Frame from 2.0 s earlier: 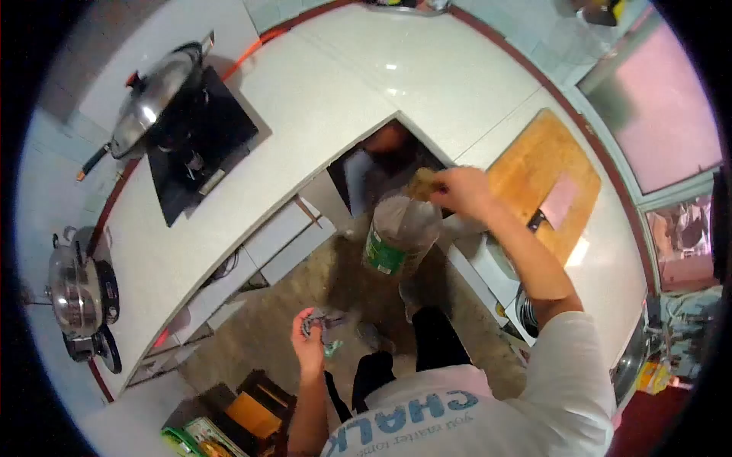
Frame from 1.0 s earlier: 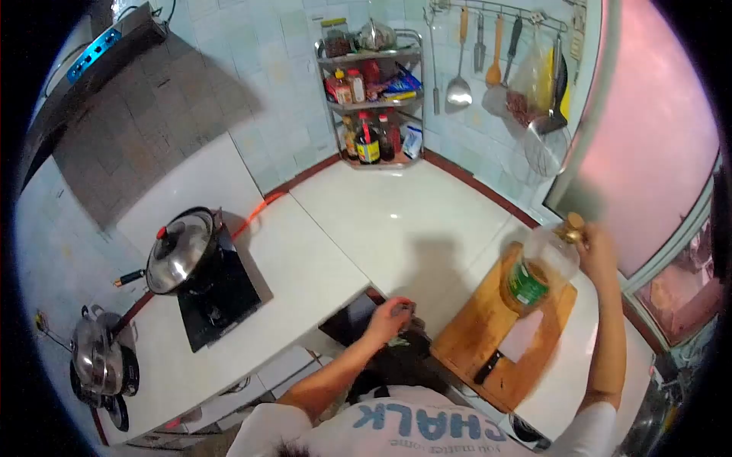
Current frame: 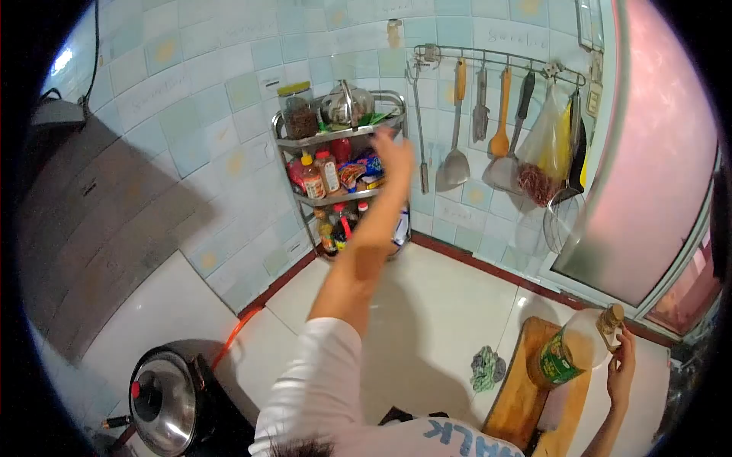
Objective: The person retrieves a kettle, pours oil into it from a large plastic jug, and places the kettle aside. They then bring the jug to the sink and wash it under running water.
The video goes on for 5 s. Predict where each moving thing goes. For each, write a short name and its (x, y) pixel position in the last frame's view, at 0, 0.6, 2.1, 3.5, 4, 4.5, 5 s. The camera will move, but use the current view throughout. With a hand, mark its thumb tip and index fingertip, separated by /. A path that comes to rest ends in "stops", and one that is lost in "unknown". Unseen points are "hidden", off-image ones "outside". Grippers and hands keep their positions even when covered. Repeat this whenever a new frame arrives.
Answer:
large plastic oil jug with green label: (571, 351) (573, 334) (587, 328) (592, 325) (587, 324) (587, 330) (587, 330)
small steel kettle: (347, 107) (353, 100) (431, 342) stops
gold plastic jug cap: (615, 313) (615, 307) (615, 288) (620, 288) (626, 275) (637, 272) (646, 312)
thin plastic seal ring: hidden hidden hidden hidden hidden (602, 270) (596, 316)
left hand: (404, 140)/(388, 128) (341, 72)/(343, 85) (405, 337)/(399, 347) (621, 296)/(612, 283) (628, 280)/(623, 271) (633, 283)/(631, 272) (637, 328)/(641, 308)
right hand: (616, 361)/(619, 335) (610, 352)/(616, 331) (625, 344)/(625, 339) (618, 331)/(625, 321) (615, 330)/(623, 320) (631, 323)/(635, 312) (649, 311)/(644, 319)

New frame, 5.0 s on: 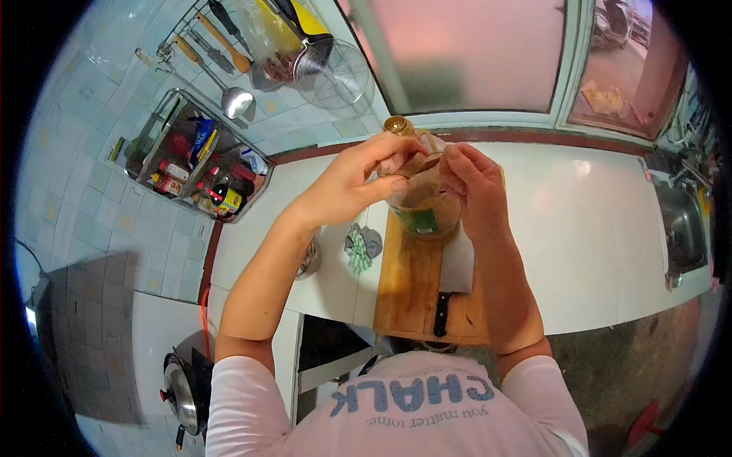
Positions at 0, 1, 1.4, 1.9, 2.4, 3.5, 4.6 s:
large plastic oil jug with green label: (422, 192) (422, 192) (422, 192) (407, 187) (294, 248) (358, 272) (321, 282)
round steel kettle lid: (289, 251) (289, 251) (289, 251) (289, 251) (289, 251) (279, 248) (258, 294)
gold plastic jug cap: (398, 162) (292, 195) (308, 234) (291, 298) (254, 335) (235, 336) (235, 336)
thin plastic seal ring: (428, 163) (589, 254) (619, 277) stops
left hand: (404, 191)/(415, 150) (280, 201)/(301, 173) (297, 240)/(313, 224) (286, 301)/(292, 295) (259, 338)/(254, 332) (279, 244)/(276, 243) (254, 291)/(252, 290)
right hand: (452, 146)/(443, 163) (644, 261)/(652, 254) (636, 274)/(640, 265) (394, 162)/(385, 150) (204, 188)/(199, 177) (292, 251)/(283, 232) (256, 266)/(249, 252)

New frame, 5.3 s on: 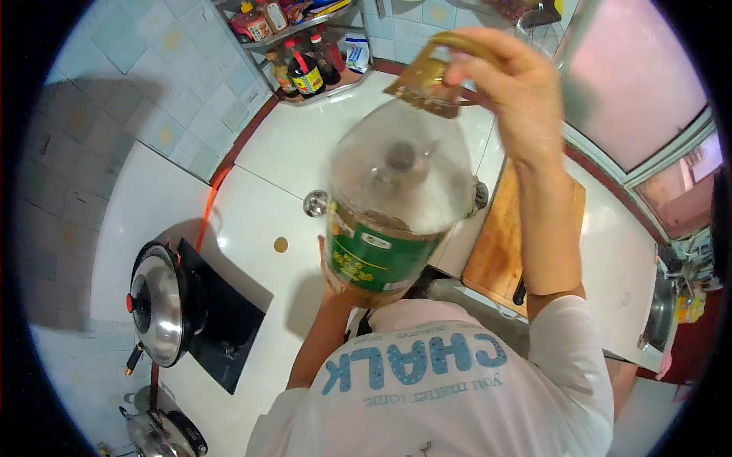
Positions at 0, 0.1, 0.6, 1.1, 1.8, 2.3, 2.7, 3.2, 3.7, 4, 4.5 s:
large plastic oil jug with green label: (395, 197) (372, 201) (344, 236) (347, 235) (330, 242) (324, 242) (328, 240) (325, 231) (325, 224) stops
left hand: (325, 236)/(360, 219) (312, 250)/(341, 231) (272, 268)/(301, 251) (261, 265)/(295, 256) (244, 268)/(262, 256) (247, 264)/(251, 247) (246, 261)/(256, 248) (257, 252)/(261, 241) (277, 229)/(276, 215) (287, 231)/(283, 219) (270, 238)/(278, 220)
right hand: (460, 57)/(447, 33) (426, 67)/(416, 50) (400, 172)/(402, 159) (411, 168)/(414, 159) (415, 180)/(405, 183) (415, 186)/(404, 184) (414, 182)/(404, 179) (416, 183)/(411, 177) (417, 198)/(417, 188) (414, 196)/(415, 186) (411, 190)/(409, 182)

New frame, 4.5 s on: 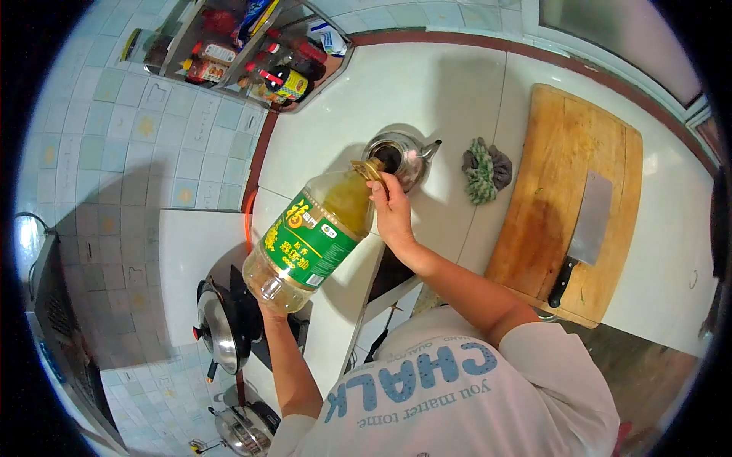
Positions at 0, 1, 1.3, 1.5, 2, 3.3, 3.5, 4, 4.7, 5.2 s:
left hand: (255, 269)/(265, 248) (248, 269)/(263, 253) (244, 270)/(255, 256) (242, 270)/(252, 258) (238, 264)/(249, 251) (226, 261)/(244, 237) (229, 259)/(246, 239) (223, 262)/(244, 239) (223, 264)/(244, 240) unknown

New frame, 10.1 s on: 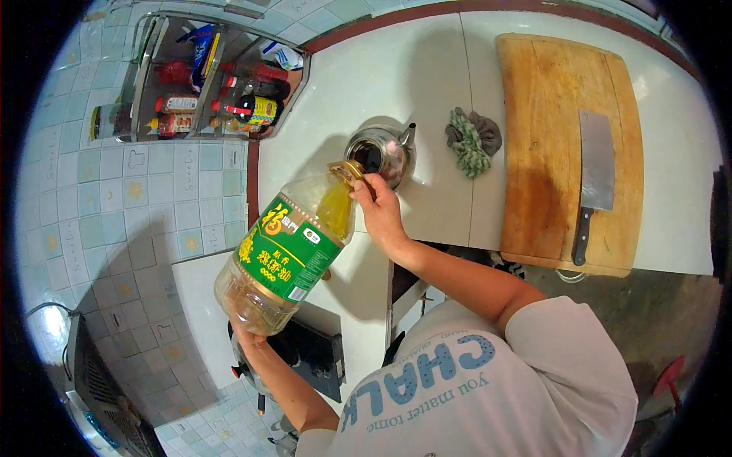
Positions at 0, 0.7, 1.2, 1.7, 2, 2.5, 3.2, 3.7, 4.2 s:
large plastic oil jug with green label: (286, 249) (286, 249) (286, 248) (286, 249) (285, 248) (285, 250) (283, 239) (276, 233) (270, 235)
left hand: (230, 292)/(243, 278) (230, 290)/(245, 276) (230, 291)/(245, 277) (229, 291)/(243, 277) (230, 291)/(243, 276) (226, 285)/(240, 273) (208, 269)/(216, 253) (197, 250)/(204, 235) (187, 250)/(192, 233)
right hand: (357, 185)/(354, 184) (357, 183)/(355, 183) (357, 183)/(355, 182) (357, 183)/(356, 183) (358, 184)/(356, 184) (359, 187)/(358, 185) (367, 211)/(369, 201) (367, 220)/(369, 210) (360, 223)/(361, 218)

